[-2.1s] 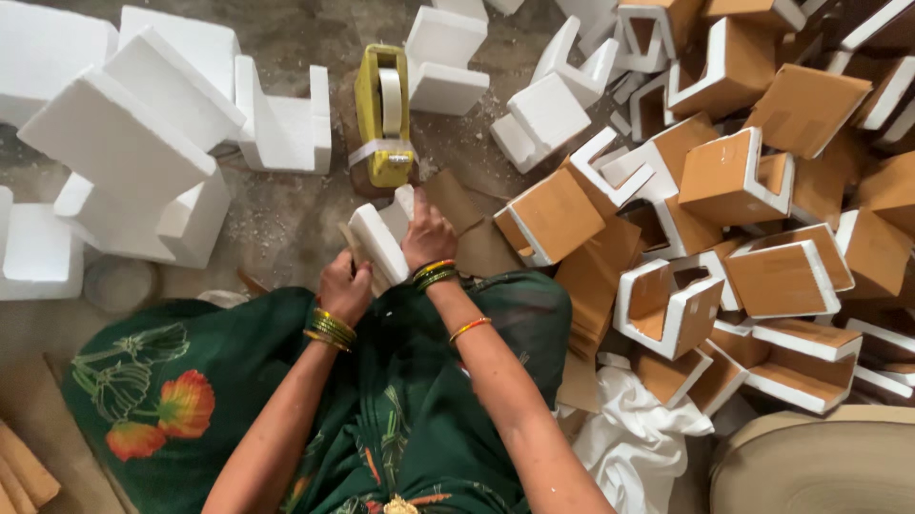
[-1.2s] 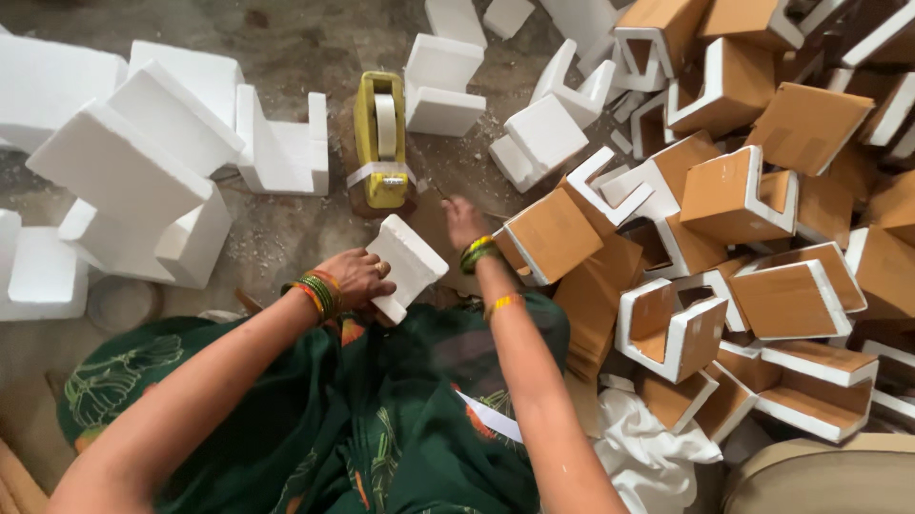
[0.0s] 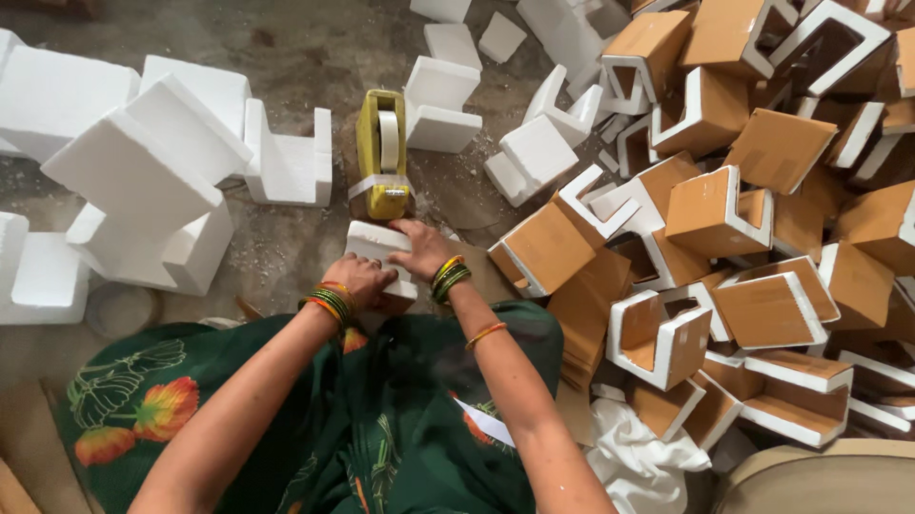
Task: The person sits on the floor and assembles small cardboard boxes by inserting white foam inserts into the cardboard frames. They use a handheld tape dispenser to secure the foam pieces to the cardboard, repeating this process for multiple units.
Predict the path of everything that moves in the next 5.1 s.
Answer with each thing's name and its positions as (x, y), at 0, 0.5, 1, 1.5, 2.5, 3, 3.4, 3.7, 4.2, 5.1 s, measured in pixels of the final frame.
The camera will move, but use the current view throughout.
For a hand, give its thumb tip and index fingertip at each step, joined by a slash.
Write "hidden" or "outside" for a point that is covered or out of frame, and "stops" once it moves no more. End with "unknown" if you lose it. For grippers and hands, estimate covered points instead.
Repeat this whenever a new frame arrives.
white U-shaped foam insert: (380, 257) (386, 251) (386, 301) (385, 304) (382, 256) (381, 258) (378, 251) (377, 248) (379, 245) (379, 254)
creased brown cardboard strip: (389, 304) (390, 300) (385, 263) (388, 258) (375, 327) (405, 307) (402, 296) (400, 295) (402, 294) (390, 302)
brown cardboard liner strip: (590, 311) (590, 311) (590, 311) (590, 311) (590, 311) (590, 311) (590, 311) (590, 311) (592, 292) (659, 268)
left hand: (381, 294)/(386, 279) (394, 265)/(380, 247) (361, 261)/(371, 236) (370, 261)/(374, 235) (366, 228)/(337, 190) (381, 321)/(380, 312) (385, 286)/(391, 262) (376, 288)/(383, 269) (384, 282)/(389, 264) (388, 297)/(390, 276)
right hand: (392, 246)/(394, 223) (400, 239)/(405, 216) (405, 283)/(416, 251) (412, 249)/(400, 238) (392, 240)/(403, 218) (392, 244)/(403, 220) (390, 244)/(405, 221) (412, 244)/(419, 216) (551, 310)/(600, 309) (583, 312)/(640, 293)

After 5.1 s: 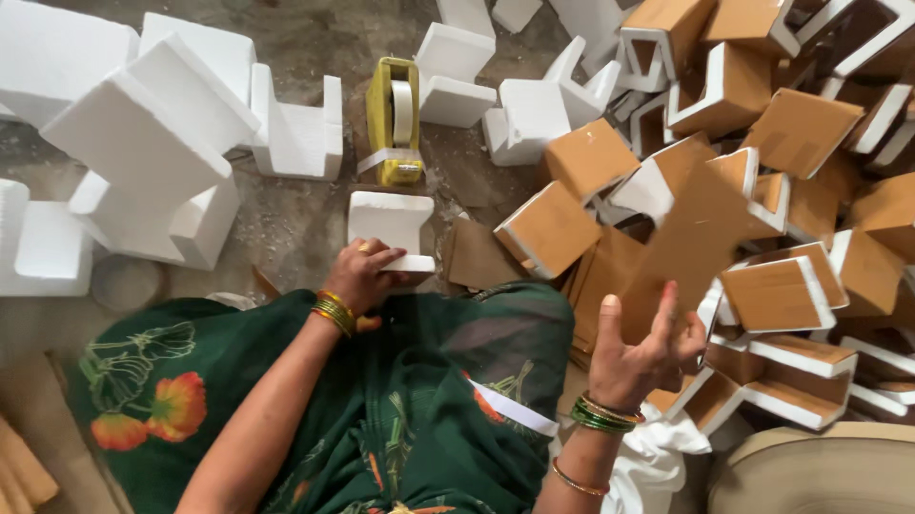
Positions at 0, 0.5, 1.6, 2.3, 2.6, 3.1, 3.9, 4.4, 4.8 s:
white U-shaped foam insert: (392, 231) (423, 224) (390, 250) (391, 234) stops
creased brown cardboard strip: (403, 280) hidden (396, 315) (395, 307) (391, 306) (384, 315) (377, 313) stops
brown cardboard liner strip: (686, 254) (468, 221) (396, 228) (389, 230) (391, 234) (388, 241) (387, 239) (395, 235) (395, 228)
left hand: (401, 275)/(403, 254) (449, 262)/(446, 234) (363, 244)/(358, 238) (354, 229)/(359, 222) (359, 230)/(334, 198) (370, 226)/(360, 199) (376, 223)/(379, 191) (375, 213)/(386, 192) (373, 218)/(388, 193)
right hand: (602, 296)/(662, 279) (439, 269)/(459, 234) (396, 244)/(403, 238) (403, 225)/(415, 210) (404, 228)/(411, 215) (398, 225)/(413, 203) (400, 215)/(404, 199) (366, 280)/(381, 253) (389, 267)/(383, 252)

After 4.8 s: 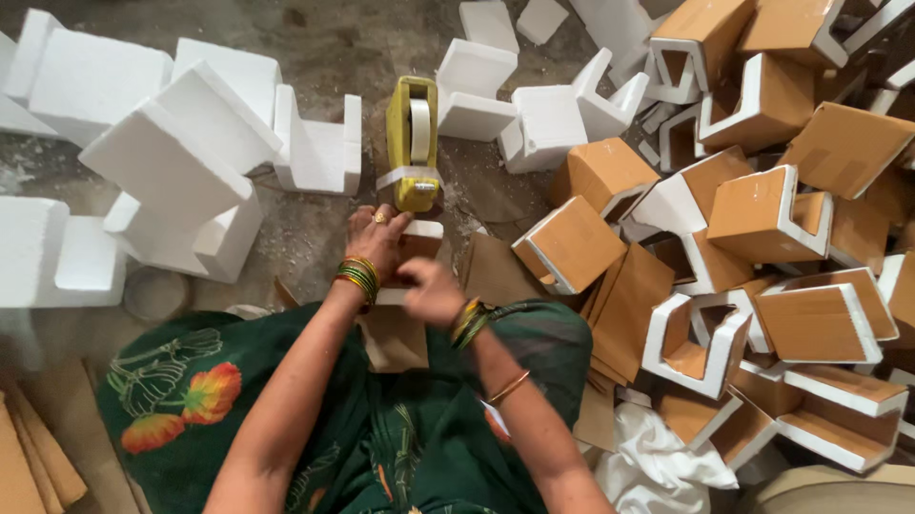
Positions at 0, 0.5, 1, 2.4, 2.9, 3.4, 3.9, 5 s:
white U-shaped foam insert: (412, 260) (412, 268) (411, 268) (418, 270) (410, 276) (412, 274) (412, 266) (416, 289)
brown cardboard liner strip: (417, 251) (415, 267) (418, 268) (418, 272) (411, 274) (397, 273) (401, 264) (419, 290)
left hand: (396, 239)/(411, 215) (400, 244)/(413, 220) (414, 259)/(399, 218) (402, 248)/(396, 211) (388, 243)/(393, 223) (385, 240)/(390, 219) (401, 240)/(392, 214) (405, 269)/(400, 237)
right hand: (411, 289)/(405, 274) (431, 189)/(432, 186) (424, 261)/(420, 254) (434, 263)/(435, 250) (464, 195)/(461, 181) (402, 261)/(398, 257) (398, 262)/(404, 260) (411, 211)/(420, 210)

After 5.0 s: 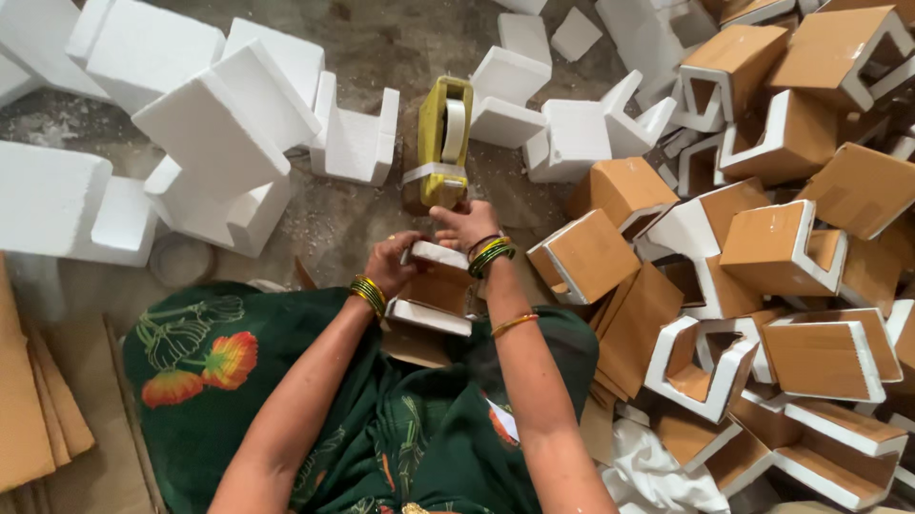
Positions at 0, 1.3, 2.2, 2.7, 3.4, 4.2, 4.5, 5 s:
white U-shaped foam insert: (433, 288) (441, 296) (466, 259) (447, 287) (433, 268) (438, 274) stops
creased brown cardboard strip: (416, 344) (425, 351) (441, 230) (435, 328) (429, 313) (435, 318) (438, 319) (444, 314)
brown cardboard liner strip: (436, 290) (444, 297) (464, 272) (443, 289) (428, 270) (435, 276) (441, 280) (450, 276)
left hand: (425, 268)/(423, 237) (424, 281)/(422, 253) (440, 265)/(430, 226) (437, 249)/(432, 230) (409, 216)/(422, 228) (442, 251)/(433, 229) (433, 253)/(439, 224) (442, 248)/(449, 233)
right hand: (436, 212)/(445, 213) (450, 223)/(453, 235) (473, 267)/(494, 279) (452, 271)/(456, 246) (439, 249)/(451, 234) (451, 246)/(452, 238) (453, 245)/(454, 239) (493, 212)/(471, 201)

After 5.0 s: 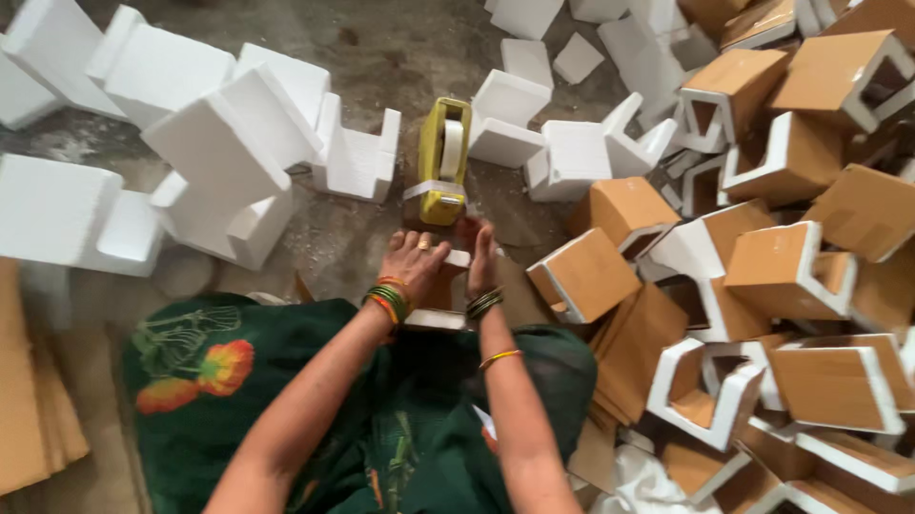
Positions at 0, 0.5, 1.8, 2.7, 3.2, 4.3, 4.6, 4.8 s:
brown cardboard liner strip: (442, 291) (442, 290) (444, 293) (443, 290) (435, 288) (421, 287) (421, 283) (430, 288)
left hand: (435, 262)/(443, 248) (445, 267)/(446, 252) (443, 270)/(433, 248) (439, 270)/(442, 222) (415, 257)/(422, 239) (421, 261)/(424, 236) stops
right hand: (488, 230)/(468, 219) (466, 207)/(466, 206) (462, 225)/(458, 234) (446, 277)/(455, 248) (466, 283)/(472, 271) (432, 275)/(437, 274) (436, 268)/(437, 275) (445, 219)/(449, 225)

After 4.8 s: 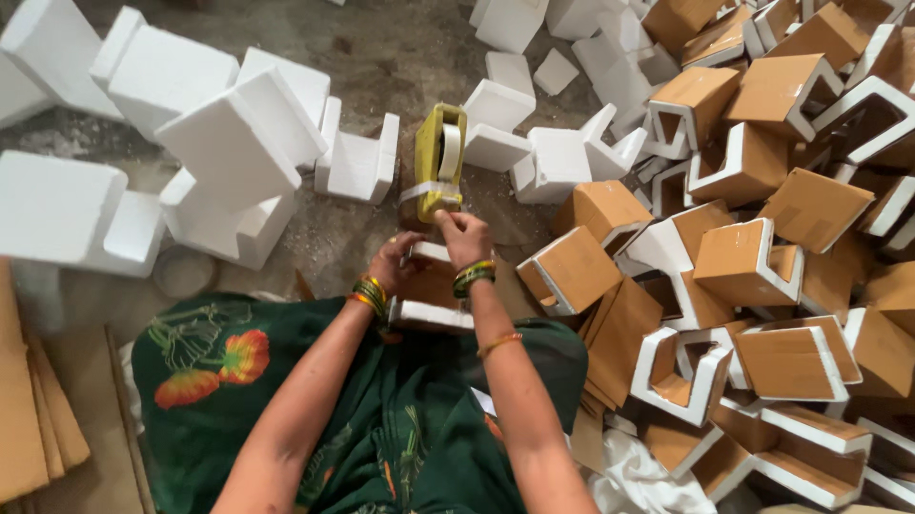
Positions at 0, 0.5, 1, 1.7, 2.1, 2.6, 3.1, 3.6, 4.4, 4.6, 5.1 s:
white U-shaped foam insert: (433, 287) (433, 288) (444, 287) (434, 276) (433, 267) (439, 256) (453, 261) (454, 302) (467, 332) (463, 381) (471, 383)
creased brown cardboard strip: (430, 327) (430, 328) (437, 329) (400, 265) (396, 256) (399, 247) (453, 308) (407, 296) (439, 346) (439, 383) (447, 382)
brown cardboard liner strip: (430, 284) (434, 288) (441, 287) (436, 282) (433, 272) (437, 265) (453, 265) (461, 306) (490, 325) (493, 341) (501, 385)
left hand: (424, 263)/(423, 237) (428, 271)/(426, 238) (419, 276)/(412, 245) (416, 295)/(392, 289) (412, 288)/(392, 280) (418, 282)/(403, 280) (425, 285)/(422, 279) (417, 325)/(409, 312) (410, 342)/(409, 303) (412, 349)/(439, 329) (417, 341)/(430, 319)
right hand: (442, 217)/(445, 223) (423, 239)/(435, 229) (478, 271)/(489, 269) (451, 186)/(457, 188) (425, 329)/(426, 322) (424, 308)/(425, 303) (465, 264)/(440, 258) (493, 266)/(471, 265) (452, 259)/(444, 264) (470, 331)/(453, 319) (468, 285)/(455, 286)

